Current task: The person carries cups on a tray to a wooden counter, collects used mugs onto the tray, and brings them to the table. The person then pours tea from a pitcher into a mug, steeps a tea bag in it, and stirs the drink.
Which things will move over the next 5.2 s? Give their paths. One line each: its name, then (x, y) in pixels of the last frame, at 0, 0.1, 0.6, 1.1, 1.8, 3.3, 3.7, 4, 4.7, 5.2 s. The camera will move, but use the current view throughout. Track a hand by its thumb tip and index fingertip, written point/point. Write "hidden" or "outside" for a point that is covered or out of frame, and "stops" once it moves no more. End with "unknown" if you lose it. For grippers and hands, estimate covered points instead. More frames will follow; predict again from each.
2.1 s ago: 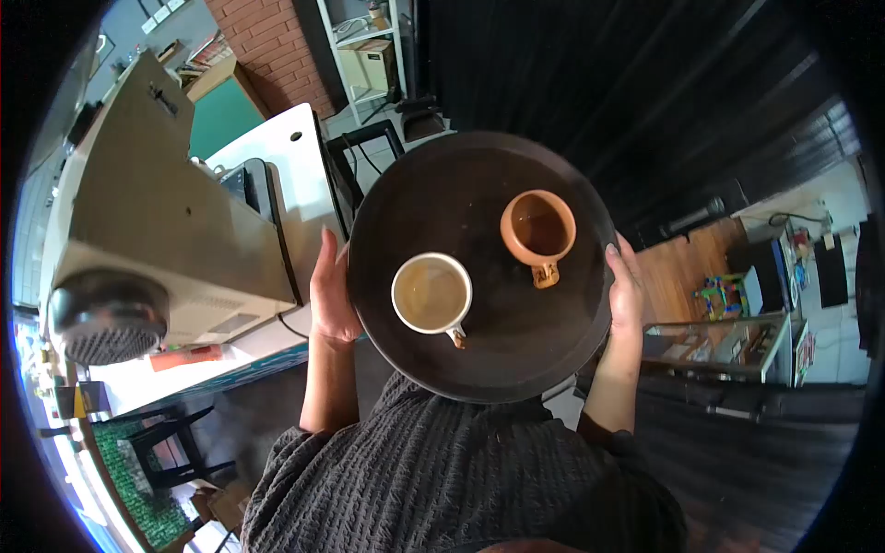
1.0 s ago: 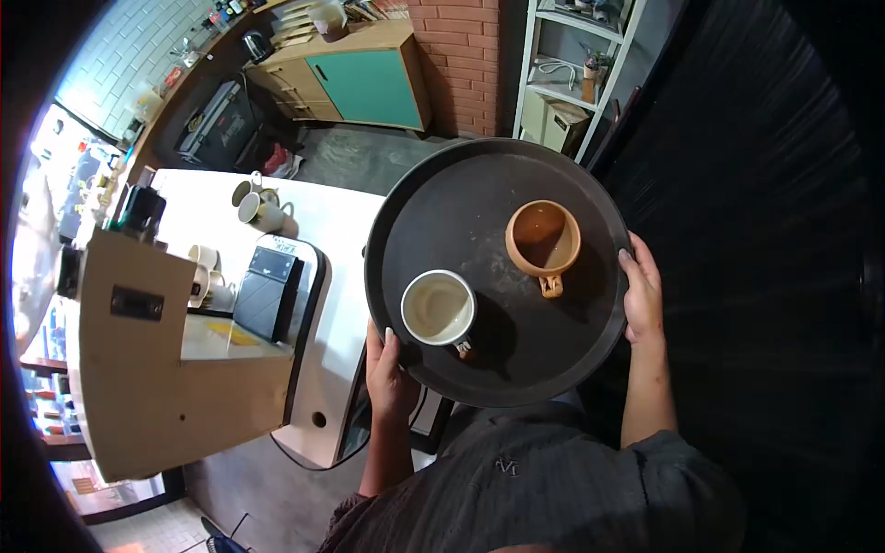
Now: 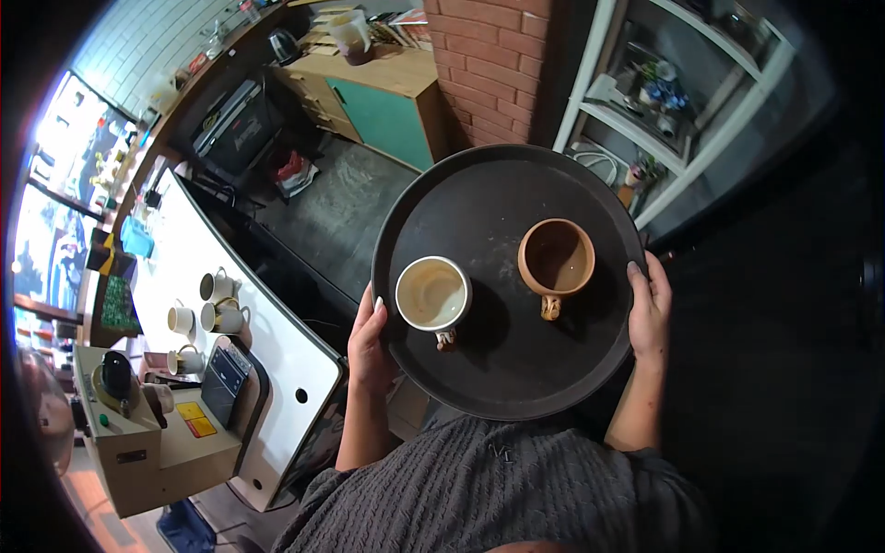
round dark serving tray: (507, 282) (488, 257) (355, 171) (278, 151) (219, 187) (179, 248) stops
white cup with brown figurine handle: (433, 294) (413, 268) (295, 185) (233, 165) (196, 197) (172, 255) (172, 255) (176, 268) (197, 322) (202, 341)
brown ceramic cup: (556, 259) (526, 225) (351, 122) (266, 114) (200, 163) (157, 233) stops
left hand: (382, 303)/(385, 271) (365, 281)/(369, 254) (265, 207)/(270, 200) (223, 186)/(222, 187) (193, 219)/(193, 221) (170, 244)/(179, 244) (173, 244)/(178, 238) (174, 251)/(179, 246) (193, 306)/(198, 302) (194, 325)/(201, 323)
right hand: (635, 264)/(631, 248) (607, 229)/(605, 215) (417, 96)/(414, 98) (301, 80)/(298, 85) (209, 135)/(208, 139) (159, 215)/(155, 219) (167, 222)/(173, 227) (164, 228)/(171, 229) stops

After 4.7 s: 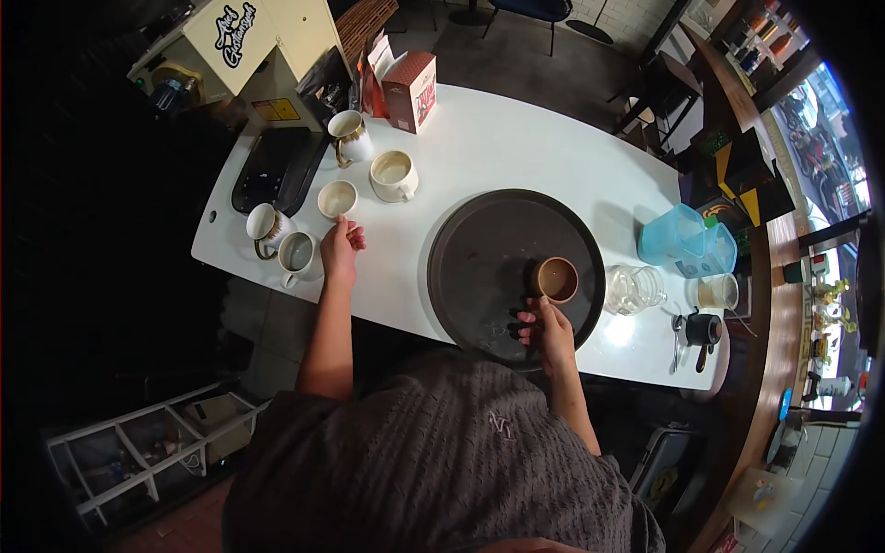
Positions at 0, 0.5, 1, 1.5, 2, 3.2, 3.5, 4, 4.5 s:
round dark serving tray: (516, 278) (516, 278) (516, 278) (516, 278) (516, 278) (516, 278) (516, 278) (523, 278) (474, 312)
white cup with brown figurine handle: (337, 200) (329, 185) (321, 174) stops
brown ceramic cup: (555, 279) (555, 281) (557, 279) (531, 260) (393, 237) (357, 212) stops
left hand: (340, 216)/(354, 226) (331, 195)/(348, 202) (355, 190)/(335, 193) (333, 253)/(323, 244) (257, 313)/(257, 306) (244, 258)/(253, 265) (360, 246)/(362, 249) (439, 284)/(426, 269) (396, 387)/(378, 371)
right hand: (546, 298)/(528, 303) (546, 298)/(528, 302) (545, 297)/(528, 302) (526, 289)/(513, 301) (394, 262)/(391, 278) (415, 231)/(423, 235) (558, 269)/(570, 266) (577, 308)/(605, 283) (567, 322)/(584, 302)

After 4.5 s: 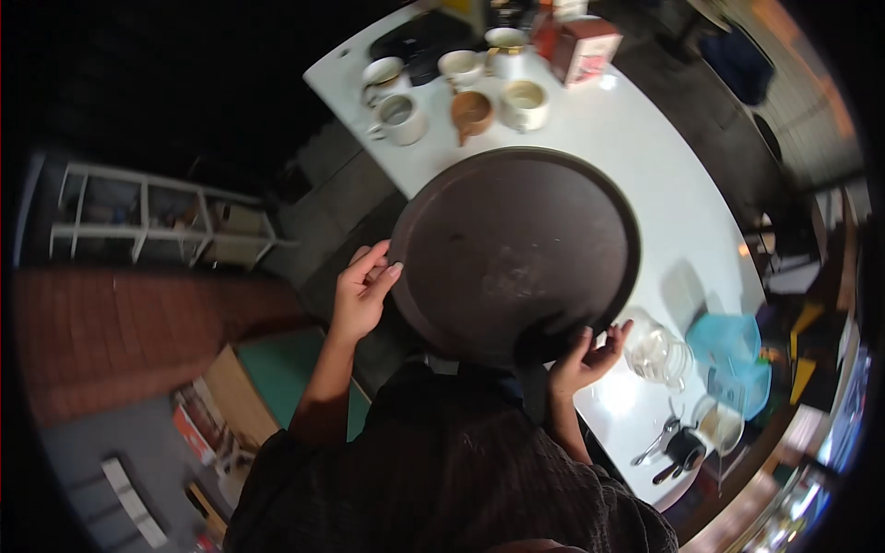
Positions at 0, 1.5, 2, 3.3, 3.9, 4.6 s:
round dark serving tray: (514, 257) (240, 383) (244, 393) stops
left hand: (397, 269)/(392, 245) (251, 428)/(258, 427) (256, 430)/(264, 430) (244, 435)/(253, 434) (194, 398)/(203, 403) (230, 343)/(236, 346)
right hand: (589, 332)/(616, 326) (209, 340)/(206, 334) (210, 355)/(205, 354) (220, 363)/(209, 354) (203, 299)/(201, 294) (347, 298)/(351, 286)

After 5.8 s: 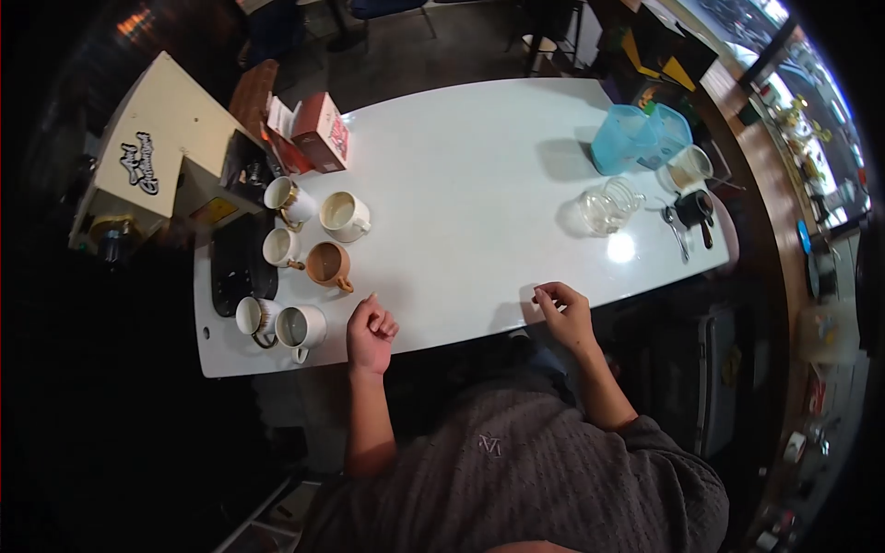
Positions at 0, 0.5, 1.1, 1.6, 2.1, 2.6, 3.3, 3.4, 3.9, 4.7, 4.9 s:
clear glass server jug: (608, 206) (608, 206) (608, 206) (608, 206) (608, 206) (608, 206) (608, 206) (608, 206) (611, 204) (599, 207) (585, 211)
left hand: (373, 299)/(375, 317) (430, 358)/(449, 382) (524, 421)/(539, 442) (620, 370)/(631, 393) (604, 342)/(613, 368) (630, 264)/(638, 276) (671, 215)/(643, 201) (670, 208)/(641, 194) (653, 195)/(646, 198) (633, 225)/(640, 238) (615, 233)/(621, 248)
right hand: (540, 293)/(538, 291) (567, 330)/(565, 326) (658, 349)/(654, 345) (677, 345)/(672, 342) (669, 329)/(666, 325) (676, 295)/(673, 292) (729, 217)/(729, 210) (728, 205)/(730, 196) (726, 189)/(727, 179) (726, 174)/(717, 172) (725, 170)/(717, 167)

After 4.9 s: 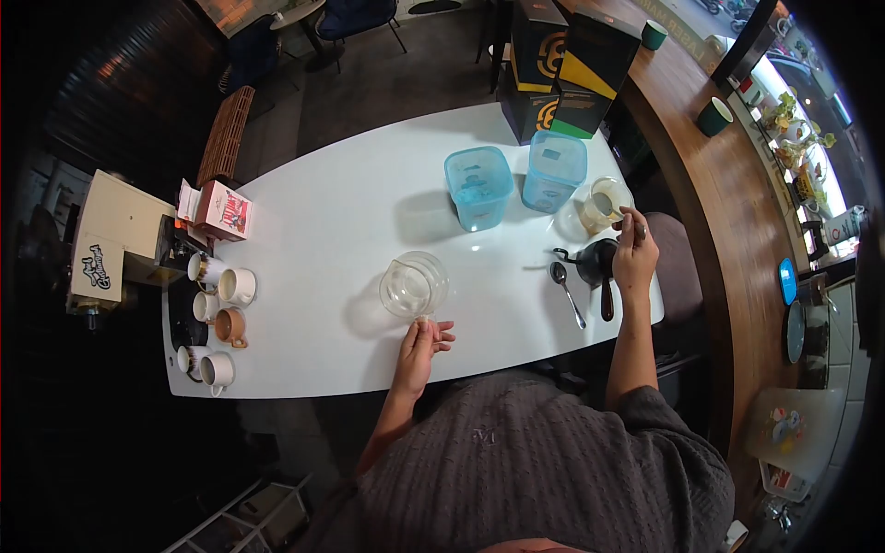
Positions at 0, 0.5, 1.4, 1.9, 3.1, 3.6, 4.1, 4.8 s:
clear glass server jug: (415, 286) (427, 282) (408, 284) (461, 272) (466, 266) stops
small tea strainer with handle: (617, 213) (647, 225) (628, 234) (625, 213) (627, 208) (630, 213) (628, 208) (634, 214)
left hand: (422, 321)/(435, 336) (416, 321)/(431, 331) (395, 323)/(407, 333) (451, 305)/(459, 320) (466, 299)/(475, 309) unknown
right hand: (630, 217)/(623, 211) (677, 243)/(658, 233) (664, 267)/(649, 255) (649, 224)/(638, 220) (656, 202)/(642, 203) (665, 209)/(649, 208) (661, 202)/(644, 206) (691, 242)/(708, 234)

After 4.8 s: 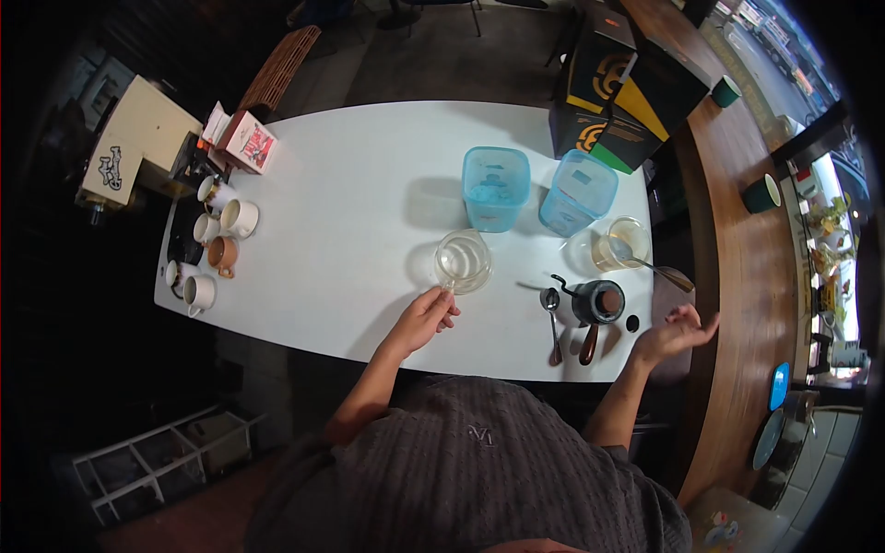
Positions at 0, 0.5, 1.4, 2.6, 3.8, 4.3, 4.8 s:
white mug with gold handle: (214, 192) (214, 192) (213, 193) (286, 362) outside outside outside
left hand: (448, 293)/(454, 307) (343, 284)/(359, 281) (206, 188)/(213, 209) (246, 347)/(242, 349) outside/(344, 543) outside outside
right hand: (695, 316)/(715, 313) (659, 296)/(685, 294) (392, 313)/(399, 297) (327, 454)/(362, 439) outside outside outside

